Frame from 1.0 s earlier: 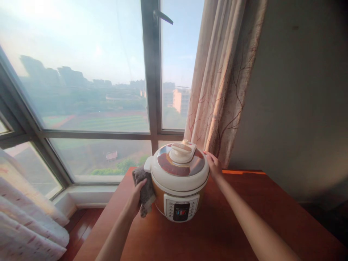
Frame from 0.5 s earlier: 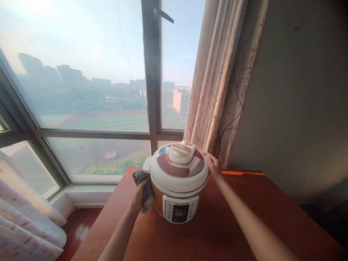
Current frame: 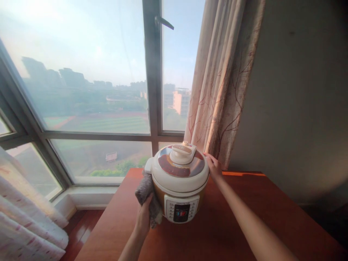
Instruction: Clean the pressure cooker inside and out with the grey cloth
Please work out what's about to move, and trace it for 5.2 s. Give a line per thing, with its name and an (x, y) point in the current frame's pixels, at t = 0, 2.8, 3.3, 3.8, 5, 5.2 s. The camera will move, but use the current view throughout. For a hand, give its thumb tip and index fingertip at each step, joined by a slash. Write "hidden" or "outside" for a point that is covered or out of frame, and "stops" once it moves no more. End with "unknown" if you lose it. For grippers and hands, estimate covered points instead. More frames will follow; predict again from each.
grey cloth: (148, 196) (164, 197) (156, 163) (152, 162) (152, 178) (152, 181)
left hand: (152, 194)/(152, 191) (176, 214)/(167, 191) (160, 159)/(161, 157) (152, 150)/(153, 149) unknown

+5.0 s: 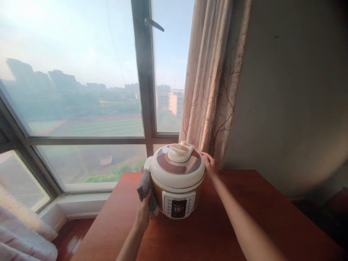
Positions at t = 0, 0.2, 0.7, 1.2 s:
grey cloth: (146, 183) (146, 185) (146, 184) (157, 199)

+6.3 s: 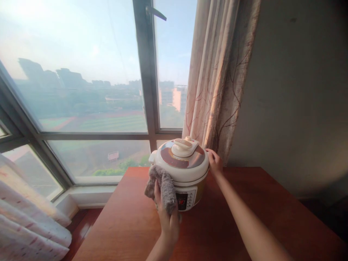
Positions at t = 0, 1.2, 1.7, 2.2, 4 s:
grey cloth: (163, 187) hidden (160, 205) (188, 229) (155, 151)

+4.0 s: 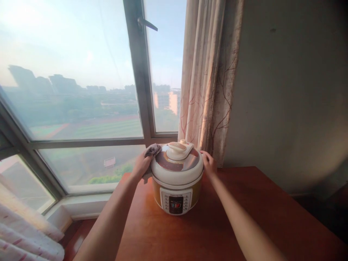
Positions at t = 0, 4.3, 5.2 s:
grey cloth: (151, 156) (148, 163) (148, 162)
round cooker lid with handle: (177, 159) (254, 224) (241, 224)
right hand: (204, 154)/(199, 153) (246, 204)/(250, 194) (233, 205)/(239, 194)

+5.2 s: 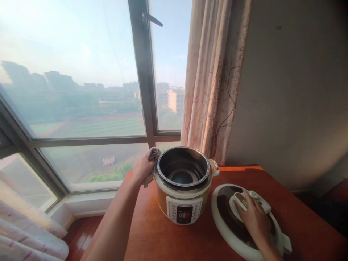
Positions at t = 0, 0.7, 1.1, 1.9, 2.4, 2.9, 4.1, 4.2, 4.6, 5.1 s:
grey cloth: (152, 159) (138, 166) (150, 169) (150, 168) (151, 160) (146, 157) (152, 150) (150, 144) (126, 186) (130, 247)
white and gold pressure cooker body: (183, 199) (183, 199) (183, 199) (183, 198) (180, 185) (182, 190) stops
dark metal inner pot: (183, 168) (183, 168) (183, 168) (183, 166) (180, 158) (180, 158) (180, 150) (180, 145) (183, 185) (190, 254)
left hand: (156, 158)/(156, 155) (142, 156)/(142, 158) (156, 161)/(156, 157) (155, 161)/(155, 158) (153, 154)/(154, 152) (149, 150)/(148, 152) (157, 144)/(155, 142) (155, 138)/(152, 137) (139, 170)/(132, 167) (143, 253)/(141, 234)
right hand: (236, 201)/(242, 190) (237, 193)/(239, 183) (218, 176)/(218, 170) (213, 169)/(213, 162) (207, 162)/(206, 157) (213, 156)/(211, 153) (202, 144)/(201, 141) (204, 139)/(202, 136) (228, 170)/(222, 158) (237, 255)/(230, 229)

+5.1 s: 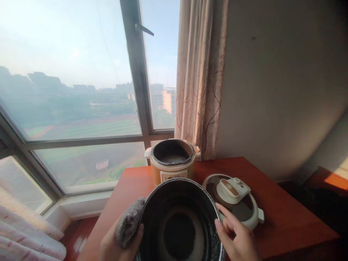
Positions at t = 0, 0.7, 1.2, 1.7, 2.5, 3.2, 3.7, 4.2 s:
grey cloth: (130, 223) (141, 220) (140, 220) (143, 209) (144, 211) (137, 214) (141, 183) (176, 191)
dark metal inner pot: (180, 225) (180, 226) (179, 224) (178, 216) (175, 207) (174, 208) (175, 209) (174, 214)
left hand: (142, 226)/(140, 214) (149, 223)/(147, 209) (148, 221)/(145, 209) (149, 207)/(148, 200) (149, 197)/(149, 192) (136, 193)/(137, 192) (134, 174)/(135, 172) (172, 191)/(179, 178)
right hand: (216, 221)/(214, 206) (209, 217)/(209, 208) (208, 217)/(208, 207) (204, 204)/(203, 197) (200, 196)/(198, 191) stops

